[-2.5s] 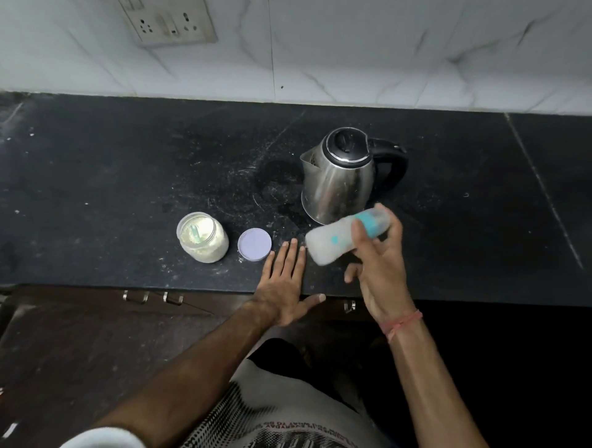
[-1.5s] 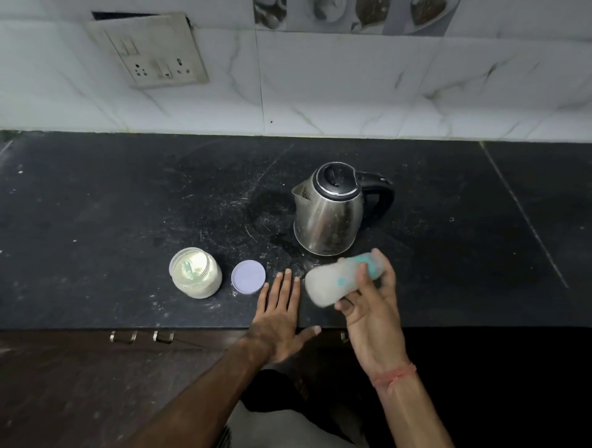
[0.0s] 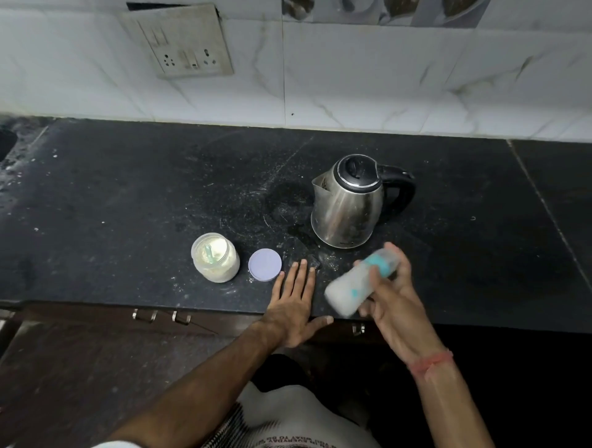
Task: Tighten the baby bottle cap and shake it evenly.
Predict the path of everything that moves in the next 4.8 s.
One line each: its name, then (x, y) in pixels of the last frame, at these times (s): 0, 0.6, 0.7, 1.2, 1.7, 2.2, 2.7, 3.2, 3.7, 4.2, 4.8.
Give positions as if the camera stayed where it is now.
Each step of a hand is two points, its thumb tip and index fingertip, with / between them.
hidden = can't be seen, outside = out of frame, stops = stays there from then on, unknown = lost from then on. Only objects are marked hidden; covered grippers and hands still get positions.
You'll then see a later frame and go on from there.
baby bottle with teal collar: (361, 282) (364, 282) (365, 275) (347, 307) (358, 287) (358, 289) (369, 281) (364, 291) (348, 305) (345, 293) (351, 280)
right hand: (366, 272)/(377, 243) (373, 272)/(385, 238) (372, 264)/(385, 233) (357, 290)/(364, 254) (366, 273)/(374, 235) (369, 277)/(374, 248) (365, 276)/(391, 248) (351, 294)/(383, 250) (339, 302)/(355, 251) (337, 294)/(351, 246) (343, 283)/(353, 235)

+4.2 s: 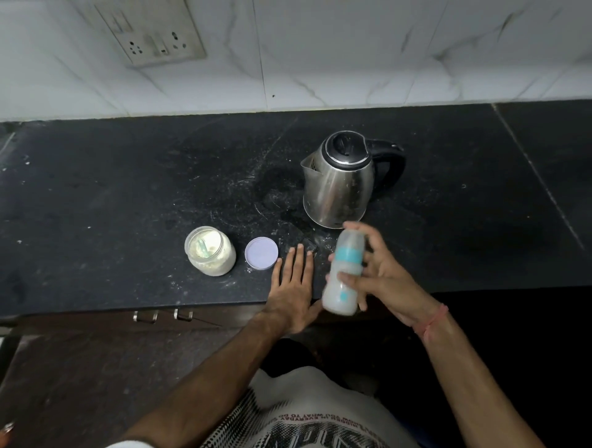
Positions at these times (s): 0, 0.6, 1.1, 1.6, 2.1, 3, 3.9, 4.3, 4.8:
baby bottle with teal collar: (345, 272) (350, 259) (346, 269) (344, 279) (347, 276) (347, 265) (358, 260) (352, 273) (359, 262)
right hand: (336, 274)/(347, 225) (342, 262)/(348, 214) (339, 268)/(346, 219) (334, 277)/(337, 229) (339, 272)/(344, 225) (344, 259)/(348, 220) (360, 250)/(362, 221) (356, 257)/(360, 223) (362, 245)/(365, 213)

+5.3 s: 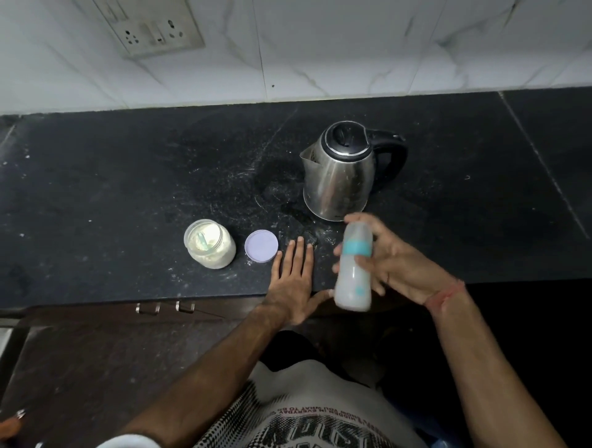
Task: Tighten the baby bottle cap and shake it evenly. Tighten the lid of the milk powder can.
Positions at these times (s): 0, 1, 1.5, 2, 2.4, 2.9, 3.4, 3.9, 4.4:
baby bottle with teal collar: (355, 266) (355, 261) (351, 290) (350, 278) (348, 272) (334, 247) (327, 249) stops
round lavender lid: (261, 246) (261, 246) (261, 246) (261, 246) (261, 246) (261, 246) (261, 246) (257, 247) (223, 213)
left hand: (337, 289)/(307, 245) (336, 288)/(307, 245) (332, 290)/(307, 246) (336, 289)/(307, 245) (336, 289)/(307, 245) (304, 271)/(291, 250) (234, 250)/(188, 254) (228, 258)/(187, 226) (224, 258)/(194, 229)
right hand: (349, 256)/(345, 216) (349, 258)/(349, 222) (340, 280)/(329, 242) (341, 277)/(330, 244) (340, 270)/(337, 233) (317, 257)/(330, 225) (302, 258)/(329, 211) (242, 270)/(245, 223) (197, 228)/(226, 197)

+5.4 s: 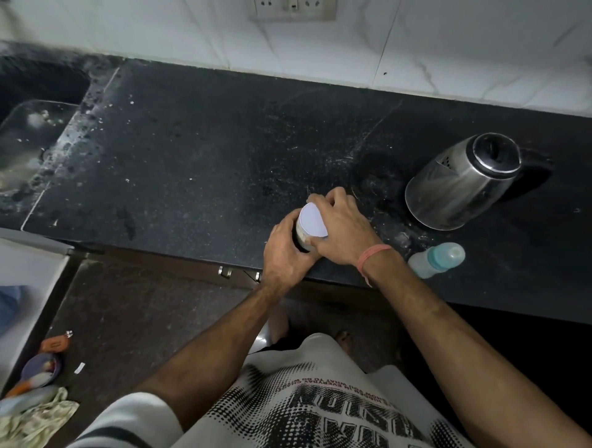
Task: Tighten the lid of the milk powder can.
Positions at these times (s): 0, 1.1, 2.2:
right hand: (308, 238)/(311, 199) (308, 246)/(292, 206) (298, 234)/(313, 197)

